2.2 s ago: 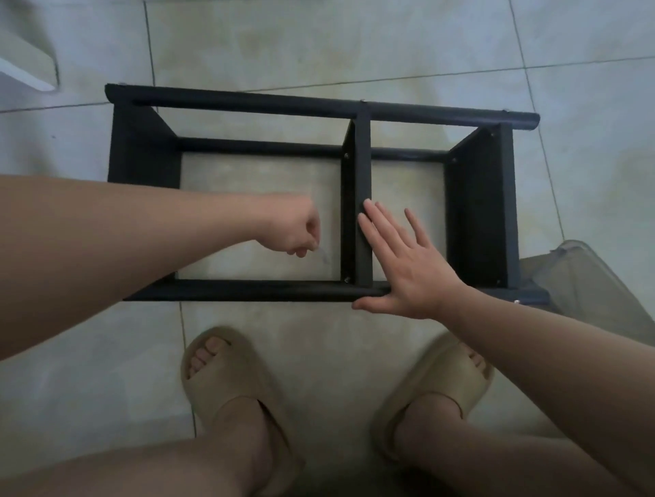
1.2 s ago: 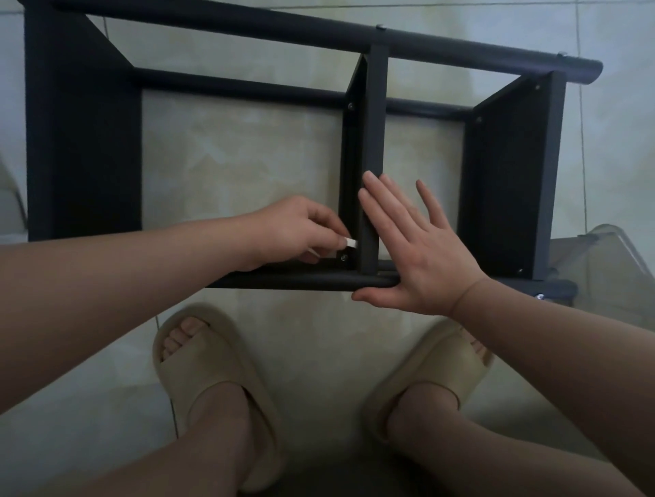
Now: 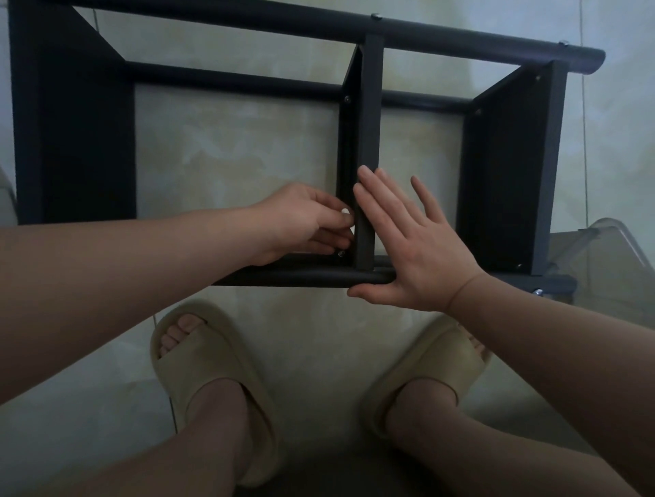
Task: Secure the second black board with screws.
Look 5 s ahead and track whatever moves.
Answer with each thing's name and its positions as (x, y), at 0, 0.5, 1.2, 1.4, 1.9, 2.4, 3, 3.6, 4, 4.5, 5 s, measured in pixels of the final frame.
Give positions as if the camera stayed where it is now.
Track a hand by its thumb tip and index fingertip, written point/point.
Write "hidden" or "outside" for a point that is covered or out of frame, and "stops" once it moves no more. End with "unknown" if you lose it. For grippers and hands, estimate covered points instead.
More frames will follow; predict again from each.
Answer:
small silver wrench: (349, 219) (349, 229) (344, 241) (343, 244) (343, 251) (340, 242) (346, 231) (349, 225) (348, 223) (347, 235) (345, 242)
left hand: (354, 217)/(355, 220) (347, 219)/(348, 227) (333, 236)/(333, 245) (332, 243)/(332, 250) (334, 258)/(327, 265) (333, 233)/(340, 234) (347, 222)/(345, 222) (350, 218)/(350, 218) (351, 216)/(351, 218) (343, 227)/(343, 232) (331, 240)/(337, 248)

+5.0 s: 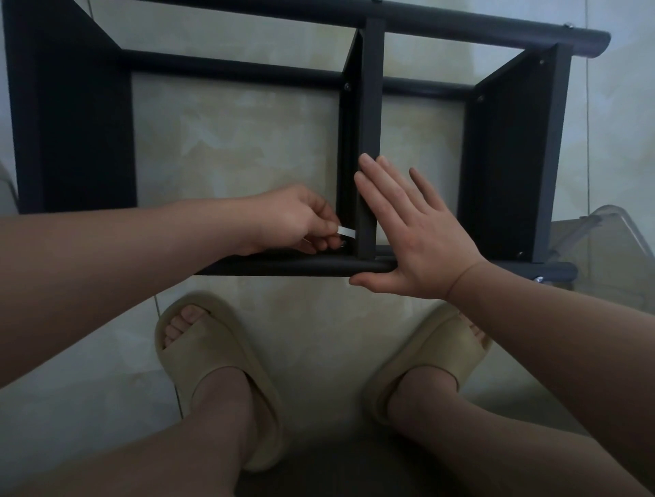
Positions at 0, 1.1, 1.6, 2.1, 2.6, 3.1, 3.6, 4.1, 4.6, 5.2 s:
small silver wrench: (346, 232) (345, 242) (344, 230) (349, 222) (352, 209) (351, 211) (349, 217) (348, 223) (346, 231) (346, 241)
left hand: (333, 229)/(338, 238) (335, 246)/(334, 251) (333, 228)/(338, 225) (352, 213)/(351, 217) (354, 203)/(355, 204) (351, 202)/(352, 207) (349, 208)/(348, 213) (338, 214)/(342, 222) (333, 230)/(337, 237) (338, 246)/(337, 251)

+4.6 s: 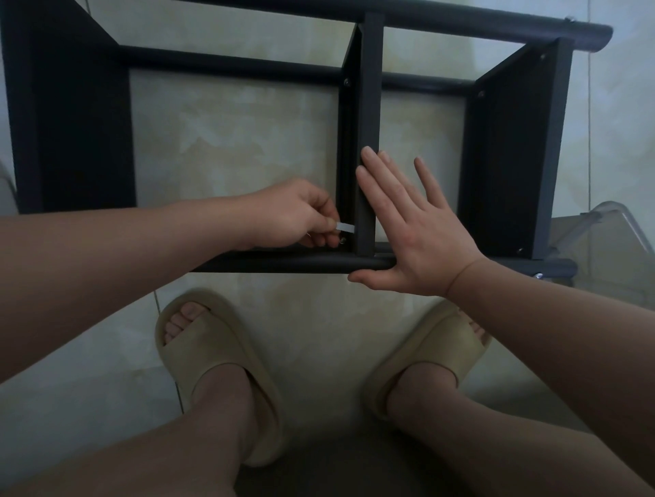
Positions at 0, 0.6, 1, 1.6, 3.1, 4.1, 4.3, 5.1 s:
small silver wrench: (345, 227) (345, 238) (345, 226) (348, 210) (346, 223) (345, 237) (345, 239) (350, 217)
left hand: (332, 226)/(336, 234) (337, 243)/(336, 247) (338, 223)/(343, 221) (350, 200)/(348, 202) (338, 215)/(341, 223) (336, 242)/(333, 248) (337, 245)/(334, 249) (347, 209)/(352, 214)

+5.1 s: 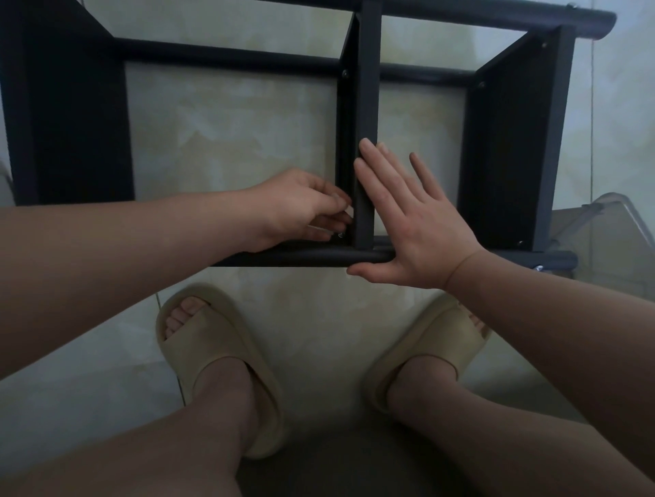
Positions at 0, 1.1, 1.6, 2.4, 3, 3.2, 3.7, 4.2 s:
small silver wrench: (349, 210) (347, 208) (346, 216) (344, 225) (345, 233) (339, 232) (319, 89) outside
black three-tier shelf rack: (312, 126) (312, 126) (312, 126) (312, 126) (312, 126) (312, 126) (312, 126) (323, 160)
left hand: (345, 203)/(351, 207) (347, 199)/(346, 201) (341, 209)/(342, 216) (334, 227)/(337, 232) (338, 239)/(335, 244) (328, 238)/(323, 243) (297, 87)/(291, 106) outside
right hand: (346, 258)/(365, 158) (346, 258)/(365, 158) (345, 258)/(365, 157) (346, 257)/(366, 157) (347, 259)/(364, 160) (347, 262)/(363, 161) (365, 205)/(360, 116) (398, 15)/outside

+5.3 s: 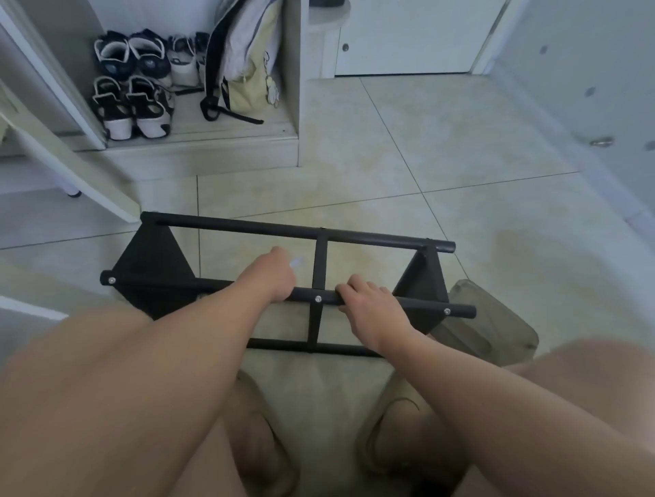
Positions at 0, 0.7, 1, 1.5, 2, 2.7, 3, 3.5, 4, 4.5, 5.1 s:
small silver wrench: (295, 263) (324, 306) (322, 312) (335, 322) (345, 318) (348, 304) (348, 308) (348, 307) (347, 309) (347, 312) (346, 318)
black three-tier shelf rack: (295, 287) (323, 313) (319, 311) (323, 302) stops
left hand: (278, 270)/(279, 265) (308, 312)/(308, 312) (310, 314)/(310, 314) (326, 327)/(326, 331) (341, 316)/(343, 318) (348, 299)/(347, 300) (349, 302)/(350, 306) (348, 299)/(348, 302) (345, 301)/(347, 305) (339, 303)/(345, 310) (337, 315)/(342, 321)
right hand: (342, 302)/(339, 291) (378, 345)/(378, 320) (346, 356)/(347, 273) (344, 347)/(356, 265) (345, 346)/(356, 268) stops

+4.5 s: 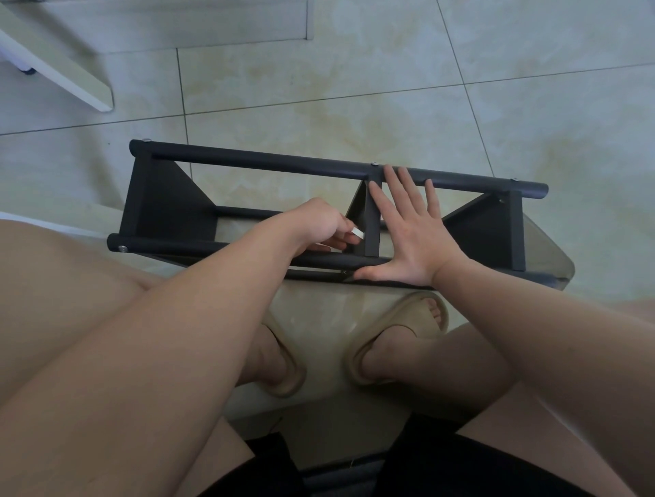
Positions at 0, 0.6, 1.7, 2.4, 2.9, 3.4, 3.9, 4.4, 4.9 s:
left hand: (349, 221)/(355, 230) (345, 235)/(350, 243) (345, 232)/(351, 234) (360, 223)/(362, 219) (358, 221)/(363, 217) (354, 216)/(358, 221) (349, 222)/(353, 231) (345, 232)/(351, 241) (343, 244)/(347, 253)

